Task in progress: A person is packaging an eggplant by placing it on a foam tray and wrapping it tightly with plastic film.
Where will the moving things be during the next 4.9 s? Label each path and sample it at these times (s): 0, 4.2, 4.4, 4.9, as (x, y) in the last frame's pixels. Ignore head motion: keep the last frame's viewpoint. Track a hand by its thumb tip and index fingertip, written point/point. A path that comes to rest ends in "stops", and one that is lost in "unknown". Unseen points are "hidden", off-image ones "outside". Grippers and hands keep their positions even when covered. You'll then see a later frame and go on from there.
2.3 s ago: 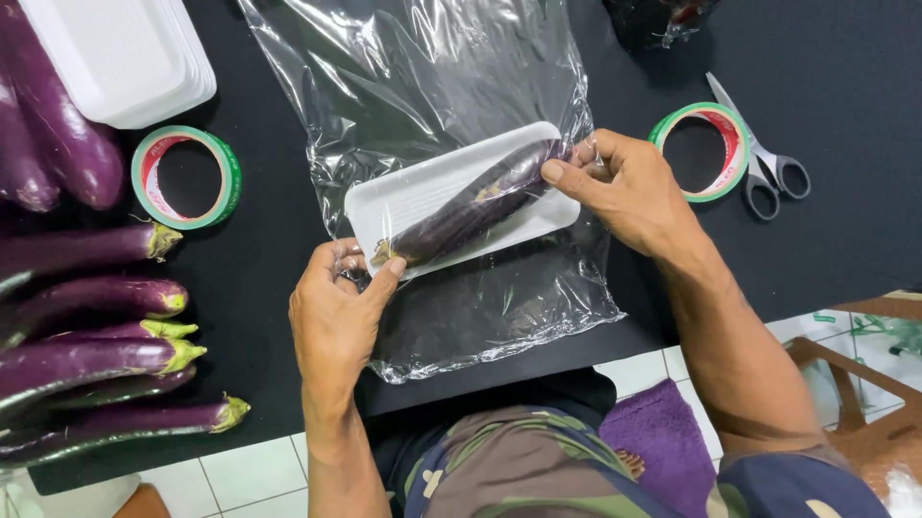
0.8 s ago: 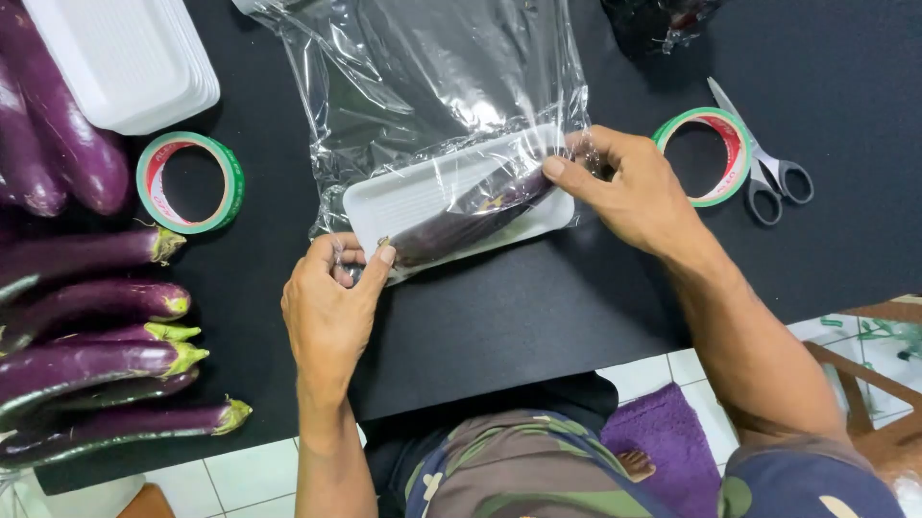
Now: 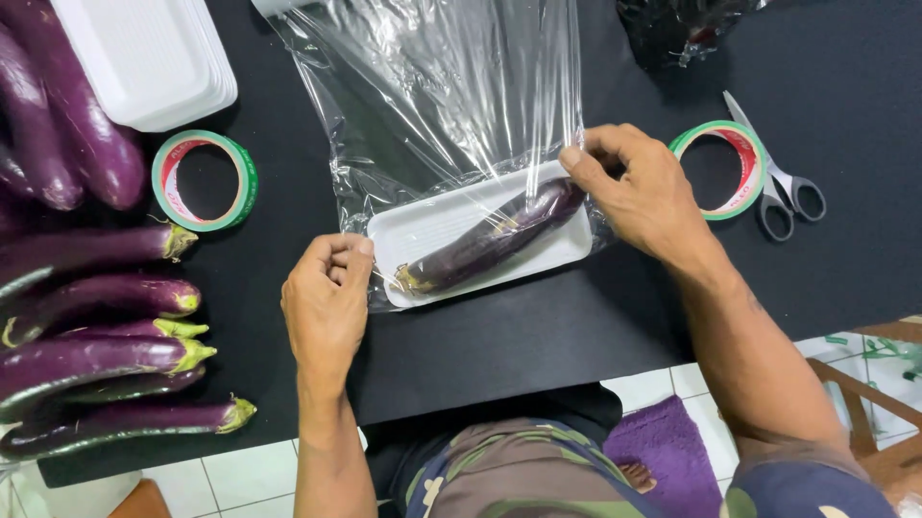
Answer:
roll of plastic film: (285, 4) outside stops
left hand: (362, 245)/(363, 249) outside outside (360, 188)/(344, 211)
right hand: (564, 152)/(570, 156) (590, 246)/(601, 257) (587, 241)/(596, 256) (590, 232)/(591, 245)

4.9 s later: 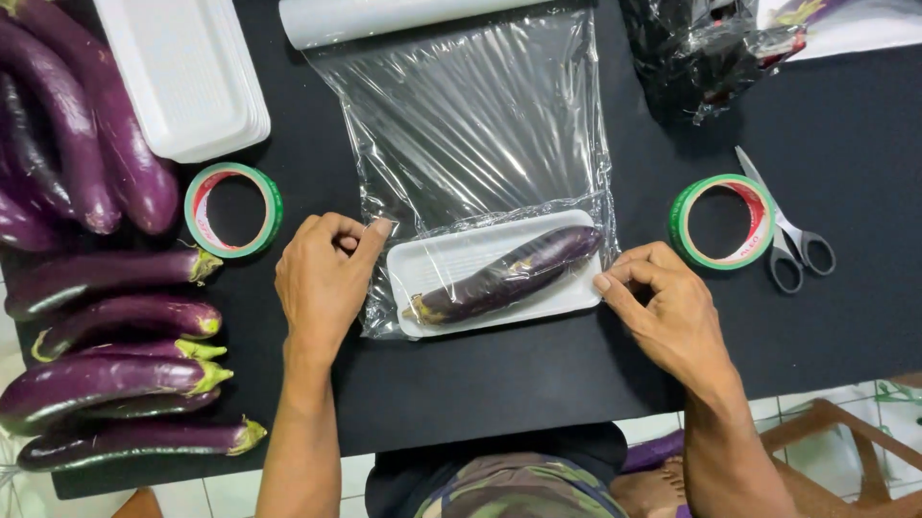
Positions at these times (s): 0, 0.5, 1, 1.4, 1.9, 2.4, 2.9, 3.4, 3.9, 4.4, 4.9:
clear plastic film sheet: (480, 194) (474, 192) (474, 193) (477, 191) (452, 172) (452, 159) (469, 199) (469, 200) (470, 200) (471, 198) (468, 188)
black-handled scissors: (782, 223) (782, 223) (782, 223) (782, 223) (775, 232) (785, 223) (697, 188) (656, 190) (631, 192) (612, 189) (607, 192)
left hand: (381, 225)/(364, 246) (350, 233)/(356, 243) (361, 259)/(353, 244) (348, 265)/(332, 243) (565, 164)/(606, 125) (588, 151)/(590, 153) (581, 139)/(589, 155) (586, 138)/(592, 152) (585, 140)/(595, 152) (590, 132)/(597, 148) (467, 49)/outside
right hand: (601, 278)/(601, 289) (601, 277)/(603, 291) (599, 202)/(602, 212) (697, 199)/(684, 194) (790, 269)/(816, 232) (817, 272)/(784, 221) (724, 218)/(691, 201) (688, 215)/(648, 198) (671, 221)/(631, 205) (648, 214)/(616, 206) (641, 219)/(604, 211)

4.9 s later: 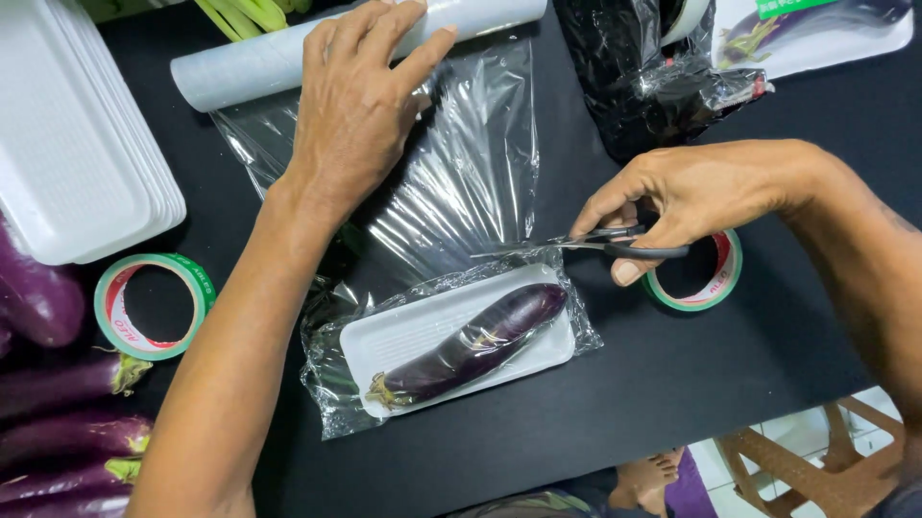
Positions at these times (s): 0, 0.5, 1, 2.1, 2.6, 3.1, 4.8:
roll of plastic film: (360, 42) (360, 38) (363, 36) (364, 29) (376, 29) stops
black-handled scissors: (576, 245) (556, 248) (526, 252) (467, 254) (448, 259) (428, 264) (340, 296)
left hand: (408, 96)/(445, 26) (351, 63)/(364, 2) (349, 59)/(364, 1) (270, 68)/(292, 65) (311, 43)/(291, 59) (298, 51)/(278, 60) (295, 49)/(306, 43)
right hand: (615, 284)/(575, 264) (593, 280)/(563, 265) (562, 286)/(541, 272) (499, 288)/(489, 282) (479, 296)/(478, 286) (452, 304)/(453, 289) (368, 336)/(387, 307)

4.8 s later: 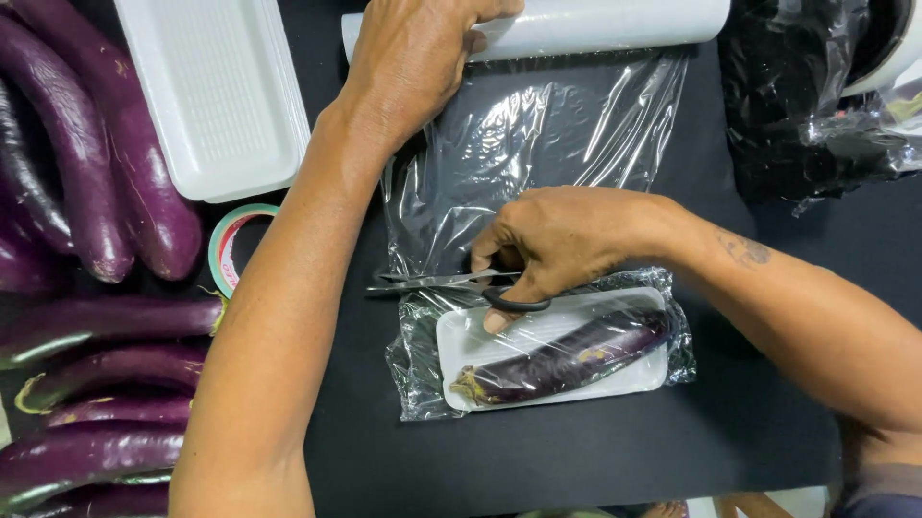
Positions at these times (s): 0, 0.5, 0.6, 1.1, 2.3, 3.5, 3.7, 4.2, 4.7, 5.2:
clear plastic film sheet: (540, 319) (540, 319) (540, 319) (540, 319) (577, 352) (565, 347) (568, 349) (557, 344) stops
roll of plastic film: (536, 26) (539, 26) (540, 25) (537, 33) (528, 51) stops
black-handled scissors: (458, 285) (441, 281) (438, 279) (520, 279) (882, 329) stops
left hand: (458, 34)/(480, 30) (465, 30)/(504, 8) (454, 37)/(484, 23) (480, 24)/(459, 30) (512, 408)/(511, 389) (420, 400)/(409, 370) (397, 401)/(399, 370) (447, 381)/(446, 384) (436, 378)/(433, 385) (445, 399)/(434, 374)
right hand: (489, 330)/(502, 304) (473, 316)/(464, 277) (465, 326)/(457, 275) (589, 327)/(583, 244) (712, 302)/(715, 325) (693, 315)/(685, 327) (690, 315)/(680, 329) (679, 319)/(680, 324) (684, 321)/(681, 325) (684, 381)/(684, 357)

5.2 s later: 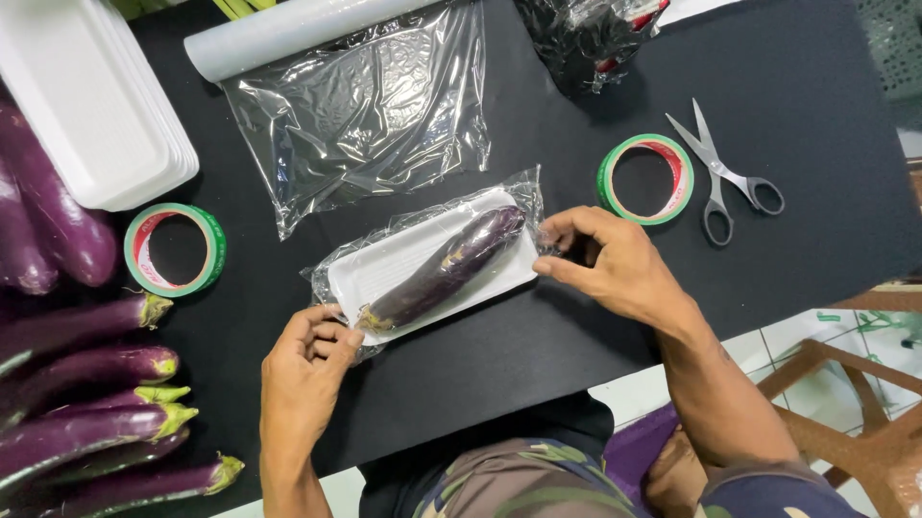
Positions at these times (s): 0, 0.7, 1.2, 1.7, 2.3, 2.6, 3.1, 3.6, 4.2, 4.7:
clear plastic film sheet: (428, 256) (433, 255) (425, 237) (420, 248) (423, 244) (425, 245) (428, 248) (421, 247) (414, 244) (413, 247)
left hand: (351, 331)/(343, 316) (327, 296)/(330, 297) (287, 273)/(301, 271) (272, 277)/(286, 272) (279, 257)/(284, 260) (269, 257)/(276, 257) (313, 241)/(280, 220) (314, 231)/(319, 225) (285, 224)/(282, 206) (352, 210)/(357, 199)
right hand: (543, 254)/(542, 236) (535, 189)/(538, 196) (549, 154)/(544, 176) (519, 178)/(529, 183) (509, 157)/(519, 171) (521, 151)/(527, 163) (468, 172)/(480, 142) (447, 206)/(456, 206) (420, 221)/(434, 221) (428, 217)/(443, 223)

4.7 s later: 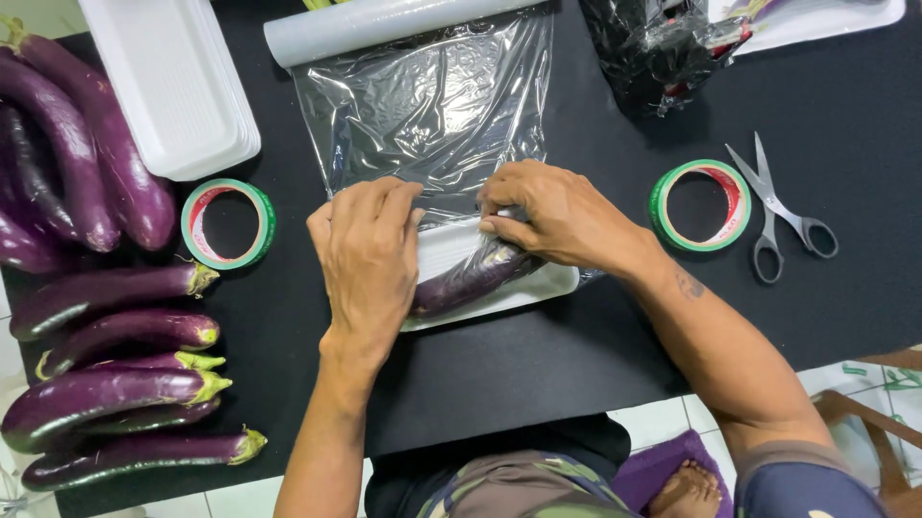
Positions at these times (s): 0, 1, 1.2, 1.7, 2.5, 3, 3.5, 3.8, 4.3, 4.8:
clear plastic film sheet: (465, 250) (466, 264) (464, 265) (469, 269) (463, 267) (474, 263) (478, 262) (482, 261) (481, 260) (474, 265)
left hand: (411, 208)/(418, 198) (470, 321)/(432, 256) (378, 266)/(342, 231) (348, 247)/(351, 222) (331, 250)/(336, 245) (354, 240)/(351, 223) (434, 223)/(443, 194) (437, 217)/(448, 204) (388, 223)/(400, 206) (350, 244)/(359, 226)
right hand: (484, 223)/(497, 230) (504, 237)/(504, 243) (503, 238)/(503, 244) (489, 235)/(489, 237) (493, 230)/(488, 230) (536, 210)/(534, 210) (539, 197)/(539, 199) (547, 178)/(539, 181) (558, 200)/(552, 199) (520, 211)/(516, 214)

